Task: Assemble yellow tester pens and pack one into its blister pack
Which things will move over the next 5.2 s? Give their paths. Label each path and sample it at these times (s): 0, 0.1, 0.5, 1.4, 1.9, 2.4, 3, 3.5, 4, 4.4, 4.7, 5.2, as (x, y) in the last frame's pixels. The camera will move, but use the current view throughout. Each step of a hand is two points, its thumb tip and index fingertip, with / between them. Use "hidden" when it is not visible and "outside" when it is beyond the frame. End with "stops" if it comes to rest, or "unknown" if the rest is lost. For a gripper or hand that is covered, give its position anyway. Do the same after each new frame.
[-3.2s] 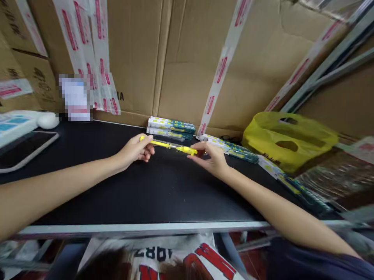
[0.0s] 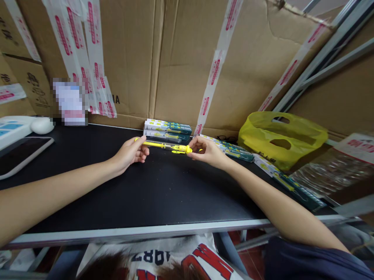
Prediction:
right hand: (188, 157)/(190, 150) (188, 156)/(191, 150) (188, 158)/(190, 151) (189, 158)/(191, 150) (192, 149)/(194, 146) (193, 147)/(193, 146) (195, 142)/(196, 143) (193, 146)/(194, 146) (192, 144)/(195, 146) (189, 149)/(195, 147) (189, 148)/(194, 148) (188, 150)/(194, 150)

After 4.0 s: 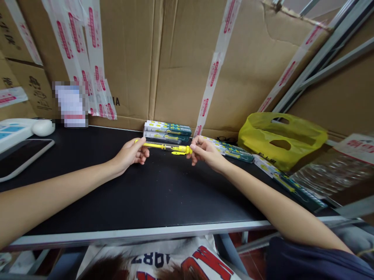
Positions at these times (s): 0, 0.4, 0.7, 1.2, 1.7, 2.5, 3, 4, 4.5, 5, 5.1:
left hand: (148, 138)/(145, 147) (148, 138)/(144, 146) (150, 139)/(146, 147) (151, 141)/(147, 148) (151, 142)/(147, 149) (151, 142)/(147, 149) stops
right hand: (191, 146)/(195, 147) (188, 151)/(195, 148) (189, 150)/(193, 149) (188, 152)/(194, 151) (189, 149)/(191, 145) (188, 152)/(178, 148) (187, 154)/(180, 151) (187, 155)/(178, 149) (185, 157)/(178, 154) (183, 161)/(177, 157) (183, 161)/(177, 157)

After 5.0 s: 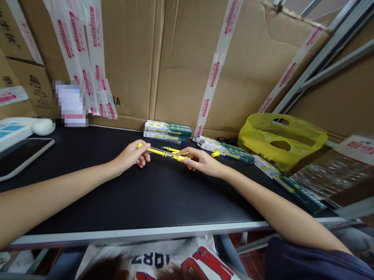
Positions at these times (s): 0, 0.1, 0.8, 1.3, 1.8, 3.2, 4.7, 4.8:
right hand: (183, 161)/(177, 157) (183, 161)/(178, 157) (183, 161)/(178, 157) (183, 162)/(178, 158) (183, 162)/(178, 158) (183, 163)/(178, 159) (187, 154)/(179, 155) (186, 156)/(179, 156)

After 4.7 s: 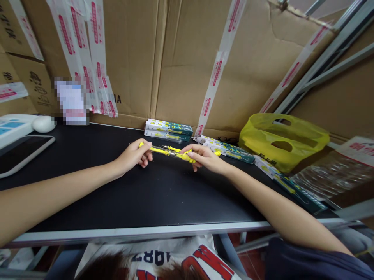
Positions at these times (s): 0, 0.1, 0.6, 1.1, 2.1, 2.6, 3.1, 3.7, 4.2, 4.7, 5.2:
small yellow end cap: (193, 160) (193, 160) (194, 159) (193, 163) (192, 168) (192, 167) (193, 158) (191, 158) (191, 157) (189, 161) (188, 164)
right hand: (188, 154)/(180, 155) (187, 155)/(180, 155) (187, 163)/(179, 154) (186, 168)/(178, 159) (186, 175)/(176, 164) (186, 171)/(177, 161) (188, 162)/(186, 155) (188, 155)/(185, 154) (190, 160)/(184, 154) (186, 158)/(182, 157) (185, 159)/(182, 160)

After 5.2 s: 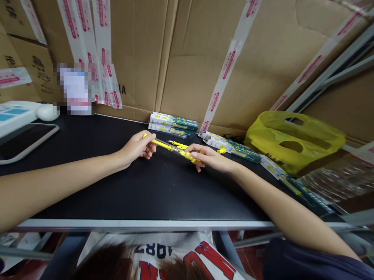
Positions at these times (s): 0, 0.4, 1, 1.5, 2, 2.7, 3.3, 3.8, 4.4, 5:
yellow tester pen: (171, 148) (170, 148) (171, 150) (171, 152) (171, 151) (171, 151) (171, 151) (175, 155) (171, 145) (171, 146)
small yellow end cap: (193, 159) (193, 161) (193, 163) (193, 164) (192, 164) (193, 163) (192, 165) (201, 169) (198, 156) (195, 156)
right hand: (191, 154)/(187, 155) (190, 157)/(186, 156) (189, 156)/(184, 156) (188, 159)/(183, 158) (187, 159)/(183, 158) (188, 159)/(182, 157) (187, 159)/(183, 159) (187, 163)/(184, 165) (191, 164)/(188, 152) (194, 164)/(184, 149)

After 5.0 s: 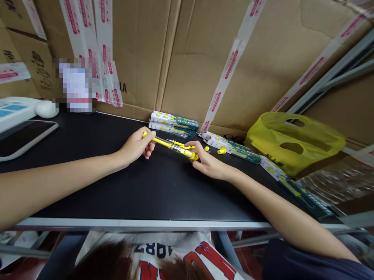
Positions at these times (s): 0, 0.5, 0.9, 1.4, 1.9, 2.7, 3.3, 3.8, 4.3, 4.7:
yellow tester pen: (171, 145) (171, 143) (172, 144) (171, 143) (170, 139) (170, 141) (169, 138) (169, 136) (172, 140) (170, 136)
small yellow end cap: (196, 156) (197, 153) (199, 153) (198, 154) (196, 146) (196, 150) (196, 143) (197, 140) (198, 147) (198, 141)
left hand: (157, 133)/(152, 139) (155, 131)/(152, 137) (156, 132)/(152, 138) (156, 131)/(152, 137) (154, 130)/(150, 136) (154, 129)/(150, 135) (153, 128)/(149, 135) (152, 126)/(148, 133) (156, 129)/(151, 136) (153, 126)/(149, 133)
right hand: (194, 163)/(185, 149) (191, 157)/(188, 146) (195, 159)/(191, 148) (195, 158)/(188, 146) (197, 146)/(193, 141) (197, 141)/(191, 144) (197, 142)/(195, 140) (198, 143)/(198, 140) (199, 138)/(200, 145) (198, 144)/(199, 140)

